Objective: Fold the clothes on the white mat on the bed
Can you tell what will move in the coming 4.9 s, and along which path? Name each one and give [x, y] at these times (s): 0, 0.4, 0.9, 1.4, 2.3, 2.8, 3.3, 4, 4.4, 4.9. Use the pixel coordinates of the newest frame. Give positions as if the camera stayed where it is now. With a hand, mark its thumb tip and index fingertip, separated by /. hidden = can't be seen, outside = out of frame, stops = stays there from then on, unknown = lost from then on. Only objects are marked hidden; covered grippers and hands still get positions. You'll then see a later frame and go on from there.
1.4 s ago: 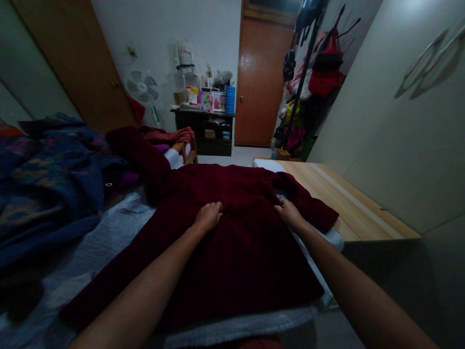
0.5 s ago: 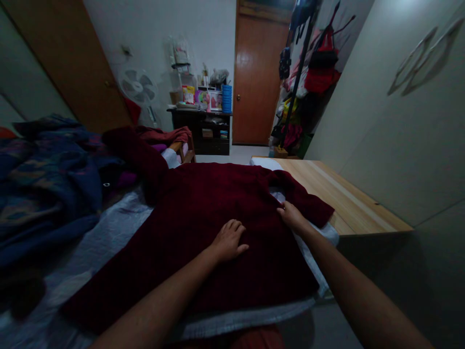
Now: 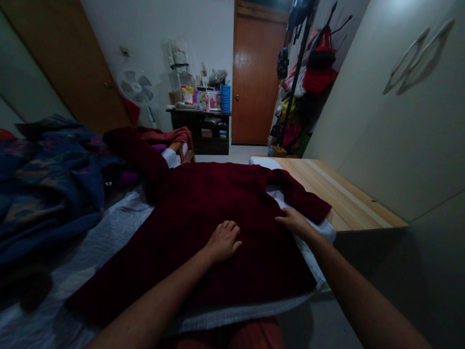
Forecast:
dark red long-sleeved coat: [225, 221] [224, 221] [225, 219] [222, 218] [217, 213] [217, 208] [218, 208] [214, 201] stops
left hand: [240, 242]/[239, 237] [240, 252]/[244, 236] [244, 262]/[250, 243] [225, 220]/[227, 209] [208, 203]/[206, 195] [204, 193]/[202, 186] stops
right hand: [276, 219]/[275, 220] [278, 217]/[282, 217] [266, 188]/[266, 188] [254, 188]/[256, 179] [233, 191]/[235, 190] [238, 165]/[241, 165] [239, 171]/[242, 167] [242, 158]/[242, 159] [239, 165]/[240, 162] [235, 171]/[241, 168]

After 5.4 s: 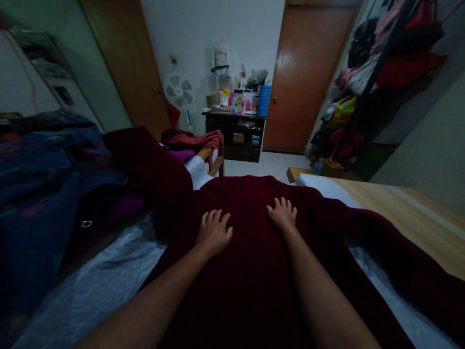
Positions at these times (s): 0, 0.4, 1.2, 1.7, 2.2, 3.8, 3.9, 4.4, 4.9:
left hand: [230, 227]/[229, 215] [219, 179]/[219, 177] [238, 204]/[237, 195] [232, 187]/[236, 177] [220, 181]/[222, 171] [235, 197]/[229, 188] [235, 197]/[229, 188] [236, 197]/[229, 188] [239, 198]/[231, 188]

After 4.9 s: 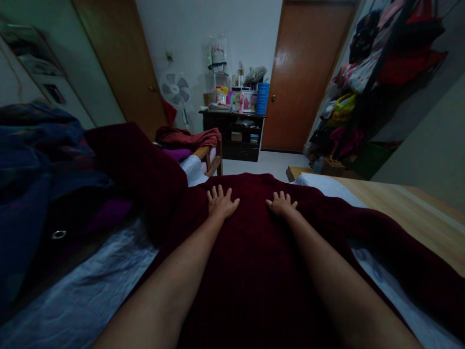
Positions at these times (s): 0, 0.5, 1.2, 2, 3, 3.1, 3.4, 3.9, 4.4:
dark red long-sleeved coat: [251, 247] [251, 247] [251, 247] [251, 247] [258, 252] [257, 252] [258, 251] [256, 262] [254, 278]
left hand: [238, 200]/[230, 189] [245, 207]/[241, 197] [256, 259]/[252, 237] outside unknown
right hand: [267, 199]/[275, 193] [266, 204]/[271, 197] [270, 255]/[272, 236] outside/[263, 334] unknown

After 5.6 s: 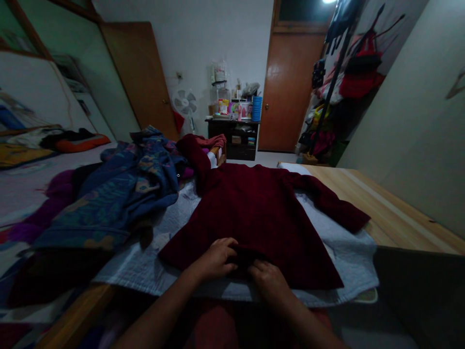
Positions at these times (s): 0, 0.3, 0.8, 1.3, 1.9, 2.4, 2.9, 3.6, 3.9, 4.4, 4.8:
left hand: [235, 268]/[240, 263] [236, 252]/[240, 253] [248, 273]/[245, 275] [253, 230]/[251, 215] [247, 214]/[248, 207] [245, 204]/[238, 196] [219, 208]/[215, 201] [197, 225]/[191, 209] [189, 226]/[190, 220] [182, 226]/[179, 225] [188, 221]/[187, 217]
right hand: [254, 277]/[246, 277] [255, 283]/[251, 287] [266, 264]/[265, 272] [256, 222]/[258, 212] [255, 208]/[258, 200] [258, 202]/[263, 196] [272, 203]/[275, 198] [262, 221]/[264, 212] stops

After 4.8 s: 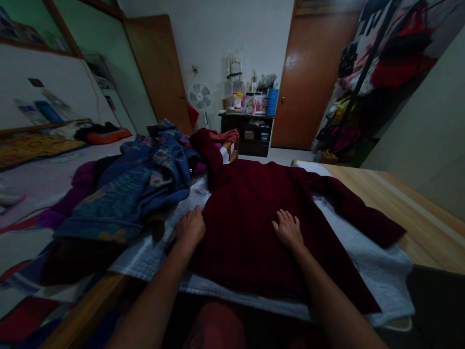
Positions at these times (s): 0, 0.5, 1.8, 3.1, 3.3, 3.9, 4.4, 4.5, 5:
dark red long-sleeved coat: [256, 217] [260, 216] [260, 216] [267, 217] [266, 217] [265, 218] [265, 212] stops
left hand: [199, 217]/[198, 212] [203, 214]/[206, 209] [254, 226]/[252, 214] [270, 240]/[268, 222] [270, 241]/[269, 222] [254, 210]/[251, 203] [259, 215]/[257, 205] [259, 211]/[259, 203] [241, 199]/[235, 191]
right hand: [275, 222]/[278, 213] [274, 222]/[277, 212] [290, 220]/[292, 217] [307, 187]/[310, 192] [314, 188]/[316, 187] [313, 189]/[317, 192] [293, 187]/[296, 180] [273, 193]/[272, 185] [277, 197]/[282, 192]

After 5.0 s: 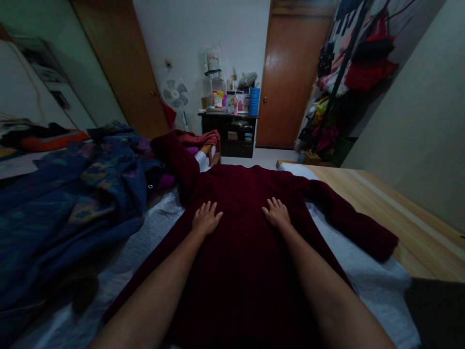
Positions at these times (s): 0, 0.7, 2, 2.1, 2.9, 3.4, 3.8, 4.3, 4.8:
dark red long-sleeved coat: [246, 231] [246, 231] [247, 242] [247, 243] [247, 245] [247, 245] [247, 240] stops
left hand: [221, 213]/[215, 203] [241, 264]/[244, 241] outside/[250, 327] outside/[250, 327] outside/[247, 331] [231, 339]/[245, 330] [244, 328]/[244, 325] [253, 328]/[253, 281] [272, 310]/[267, 278]
right hand: [263, 207]/[268, 200] [249, 248]/[251, 230] [261, 329]/[255, 311] [260, 342]/[256, 318] [260, 327]/[262, 333] [263, 336]/[264, 335] [258, 310]/[249, 282] [267, 314]/[266, 278] [339, 269]/[340, 263]

